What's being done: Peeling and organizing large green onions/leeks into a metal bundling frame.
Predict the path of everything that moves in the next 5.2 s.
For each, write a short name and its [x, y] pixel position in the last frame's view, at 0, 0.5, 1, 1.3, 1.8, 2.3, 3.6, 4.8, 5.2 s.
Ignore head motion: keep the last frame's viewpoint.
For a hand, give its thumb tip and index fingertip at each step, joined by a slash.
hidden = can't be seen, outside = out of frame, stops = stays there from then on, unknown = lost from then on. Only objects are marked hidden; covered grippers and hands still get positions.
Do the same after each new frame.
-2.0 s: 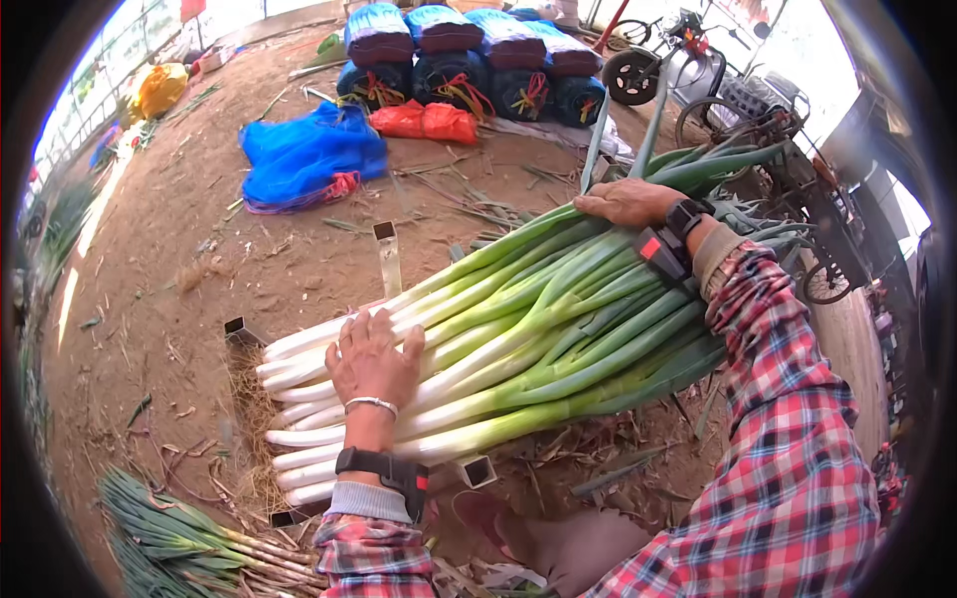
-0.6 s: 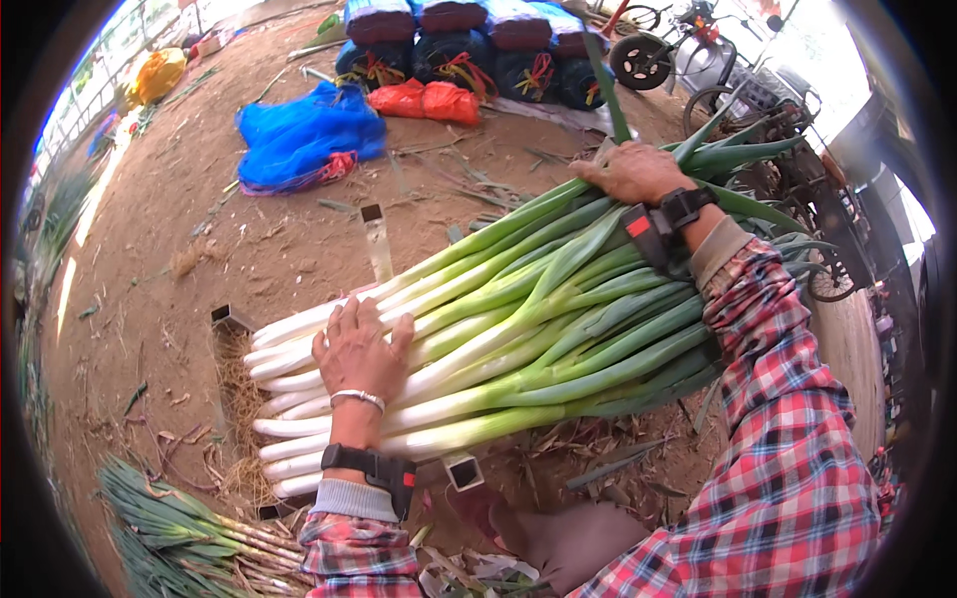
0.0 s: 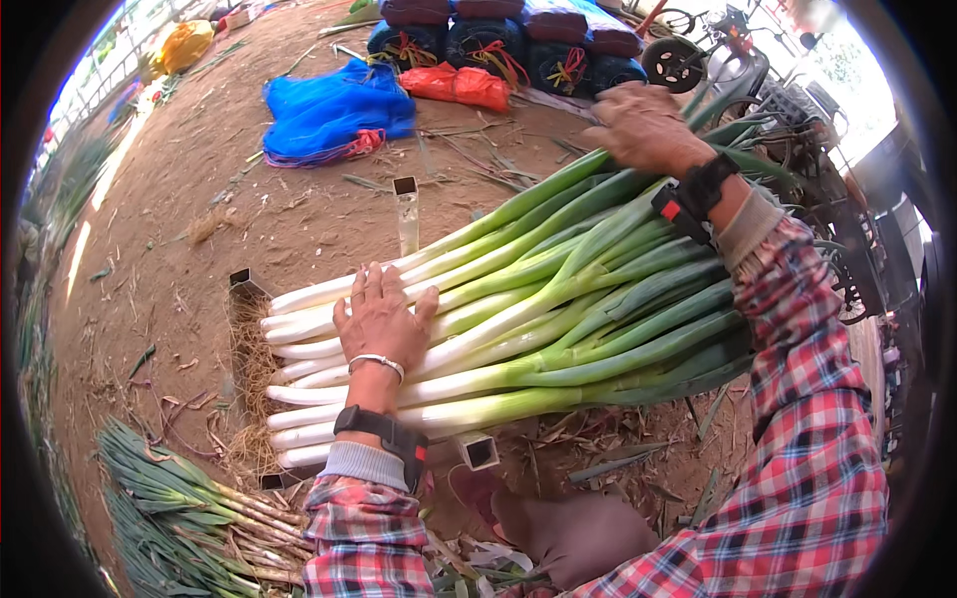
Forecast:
left hand: [431, 293]/[387, 270] [431, 285]/[385, 259] [363, 554]/[341, 530] outside outside outside outside outside [315, 427]/[296, 376]
right hand: [589, 138]/[606, 118] [496, 250]/[497, 206] [497, 327]/[467, 283] [483, 303]/[455, 254] [525, 356]/[499, 312] [539, 417]/[515, 395] [551, 355]/[540, 335] [525, 395]/[525, 377] [518, 406]/[521, 386]

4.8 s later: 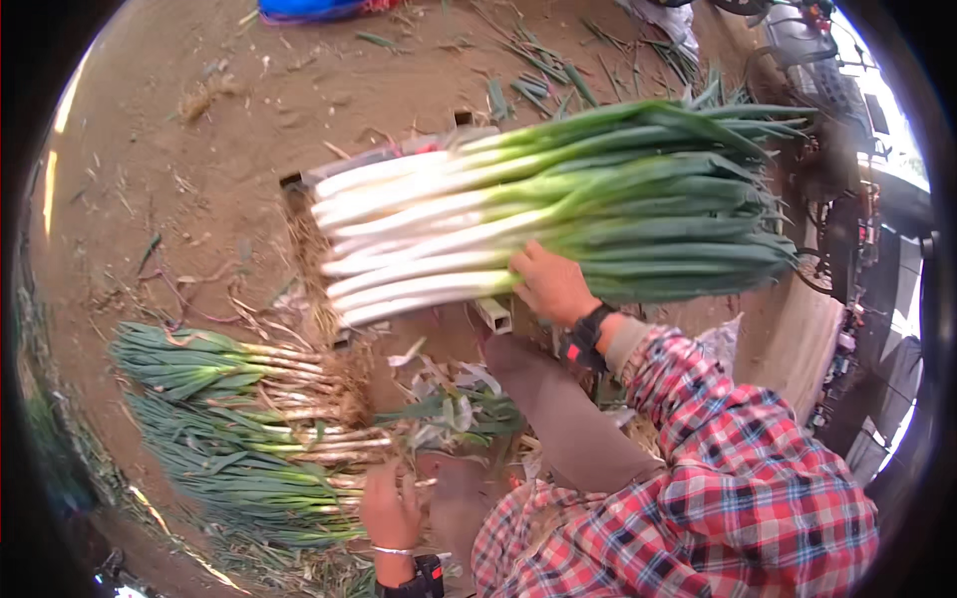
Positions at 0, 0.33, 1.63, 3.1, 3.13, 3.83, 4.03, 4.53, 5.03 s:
left hand: [411, 475]/[402, 460] [378, 317]/[359, 280] [384, 184]/[374, 163] [398, 185]/[399, 172] [397, 183]/[397, 169] [353, 190]/[356, 172] [366, 210]/[364, 184] [453, 463]/[441, 447] [443, 481]/[435, 469]
right hand: [516, 278]/[519, 266] [511, 288]/[515, 273] [473, 189]/[478, 156] [476, 190]/[477, 154] [478, 189]/[476, 148] [497, 160]/[489, 145] [485, 162]/[508, 143] [492, 154]/[503, 133] [392, 380]/[392, 371]

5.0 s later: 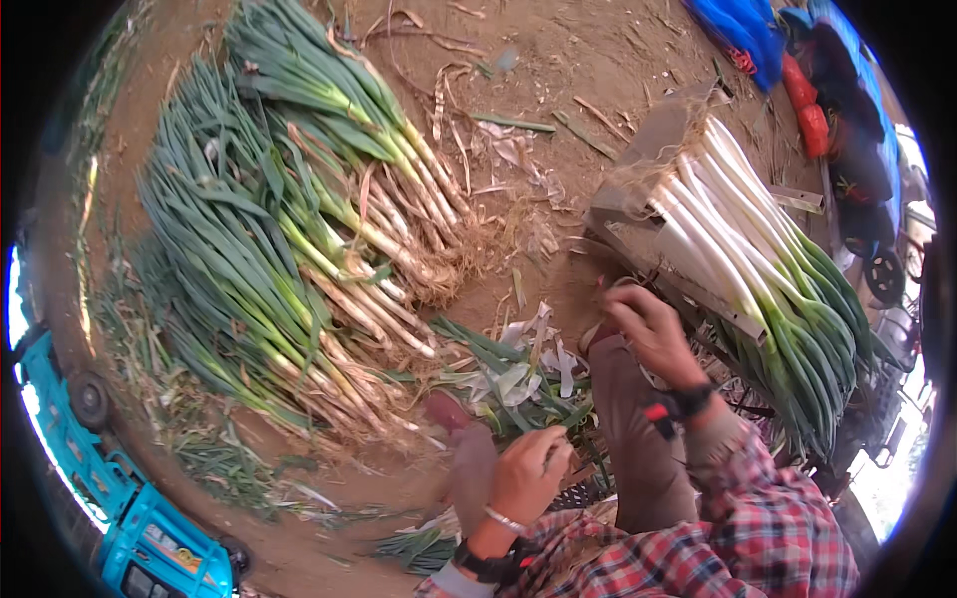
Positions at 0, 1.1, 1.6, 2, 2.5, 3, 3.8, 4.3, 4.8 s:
large leek with white stalk and green leaves: hidden [366, 140] [430, 225] [441, 257] [376, 213] [385, 218] [385, 218] [399, 188] [384, 361]
left hand: [569, 452]/[564, 433] [431, 484]/[433, 463] [477, 518]/[470, 497] [478, 528]/[472, 509] [476, 538]/[468, 522] [456, 544]/[454, 522] [472, 523]/[464, 504] [469, 509]/[462, 490] [459, 502]/[450, 482]
right hand: [620, 307]/[615, 299] [467, 192]/[459, 195] [476, 306]/[474, 303] [510, 310]/[494, 310] [427, 270]/[438, 249] [371, 312]/[382, 299] [397, 334]/[399, 320] [433, 240]/[448, 228] [438, 395]/[436, 363]

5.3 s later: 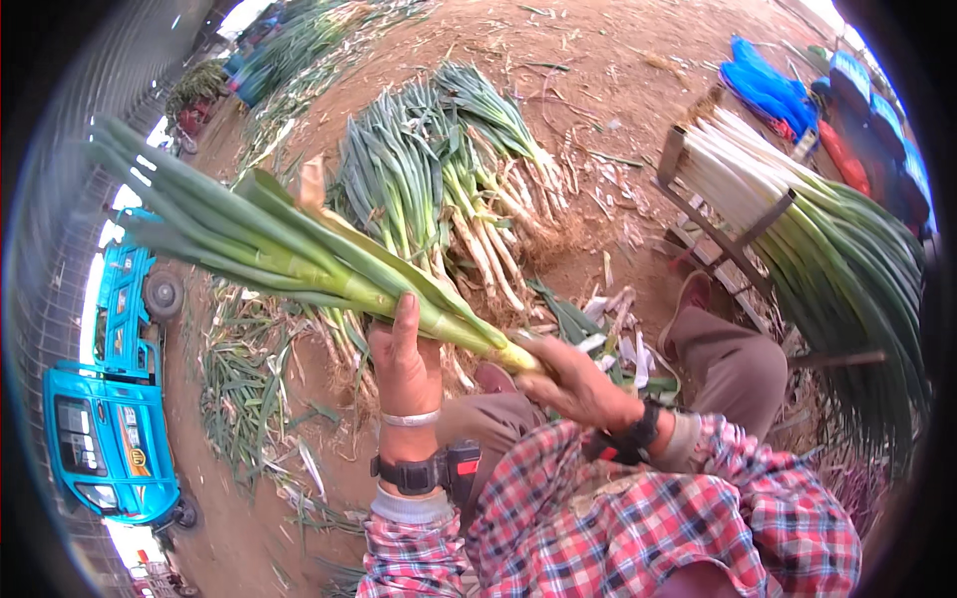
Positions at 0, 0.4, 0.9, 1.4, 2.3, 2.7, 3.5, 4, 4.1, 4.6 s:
large leek with white stalk and green leaves: [366, 287] [350, 345] [289, 359] [195, 414] [406, 329] [383, 329] [367, 342] [398, 343] [400, 349] [414, 326]
withered outer leek leaf with brown tip: [366, 247] [345, 292] [574, 315] [621, 314] hidden hidden hidden hidden hidden hidden
broad green outer leek leaf: hidden hidden hidden hidden [651, 126] [567, 263] hidden hidden hidden hidden
left hand: [403, 295]/[410, 274] [353, 350]/[368, 313] [337, 362]/[349, 343] [173, 391]/[179, 363] [401, 348]/[395, 309] [362, 316]/[357, 296] [337, 375]/[336, 323] [391, 339]/[382, 306] [401, 341]/[389, 311] [442, 343]/[439, 317]
right hand: [521, 381]/[514, 350] [502, 386]/[503, 385] [588, 375]/[587, 370] [613, 358]/[617, 345] [471, 436]/[480, 387] [556, 407]/[558, 394] [495, 419]/[487, 439] [504, 426]/[503, 401] [508, 427]/[506, 403] [500, 424]/[494, 381]

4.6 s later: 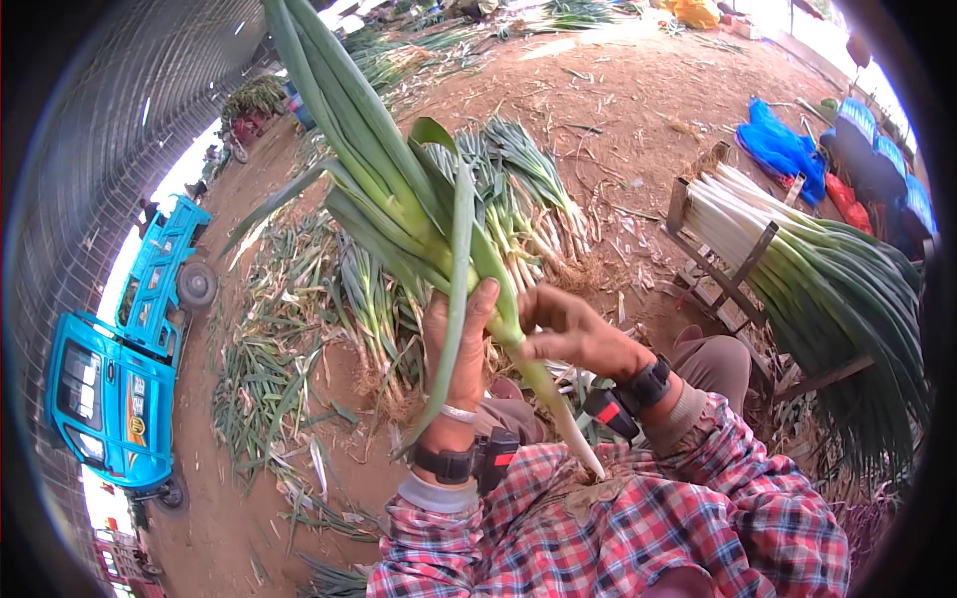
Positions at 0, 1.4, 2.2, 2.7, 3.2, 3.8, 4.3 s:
large leek with white stalk and green leaves: [467, 272] [290, 338] [396, 296] [359, 356] [332, 392] [339, 402] [313, 395]
thin white leek sheath: hidden hidden [468, 321] [532, 376] [599, 413] [625, 359] hidden
left hand: [486, 282]/[484, 273] [250, 311]/[266, 293] [380, 281]/[405, 263] [287, 296]/[314, 283] [234, 337]/[251, 335] [217, 350]/[234, 345] [216, 373]/[237, 373]
right hand: [518, 356]/[517, 328] [574, 378]/[575, 358] [477, 327]/[474, 345] [551, 346]/[545, 368] [675, 393]/[680, 396] [536, 460]/[514, 434] [667, 401]/[669, 391]

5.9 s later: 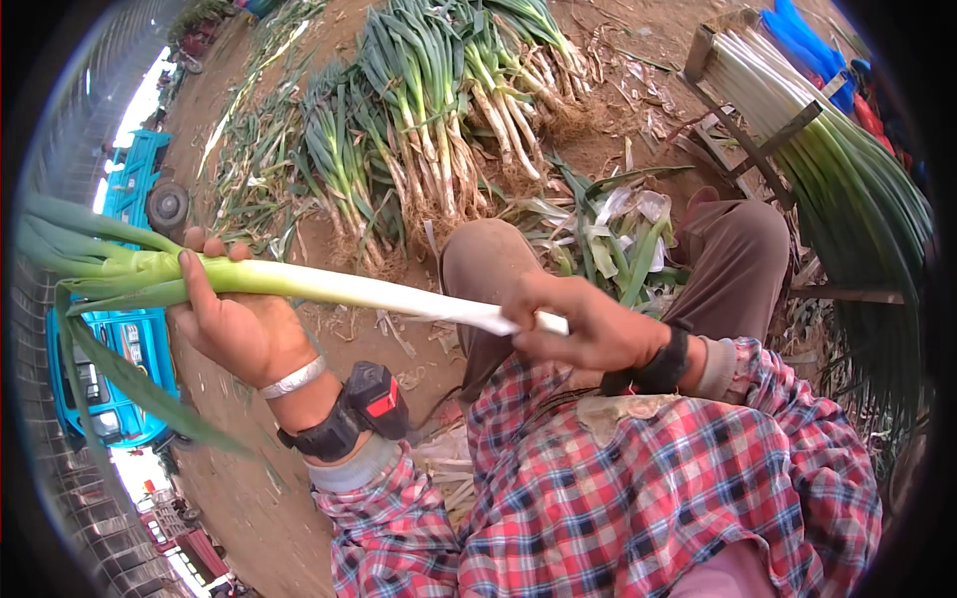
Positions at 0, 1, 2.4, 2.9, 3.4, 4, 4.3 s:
large leek with white stalk and green leaves: [284, 280] [486, 91] [734, 3] hidden hidden [876, 125] [877, 124]
left hand: [185, 255]/[184, 240] [433, 222]/[441, 168] [482, 106]/outside unknown
right hand: [523, 342]/[533, 329] [606, 72]/[549, 58] [814, 34]/outside unknown

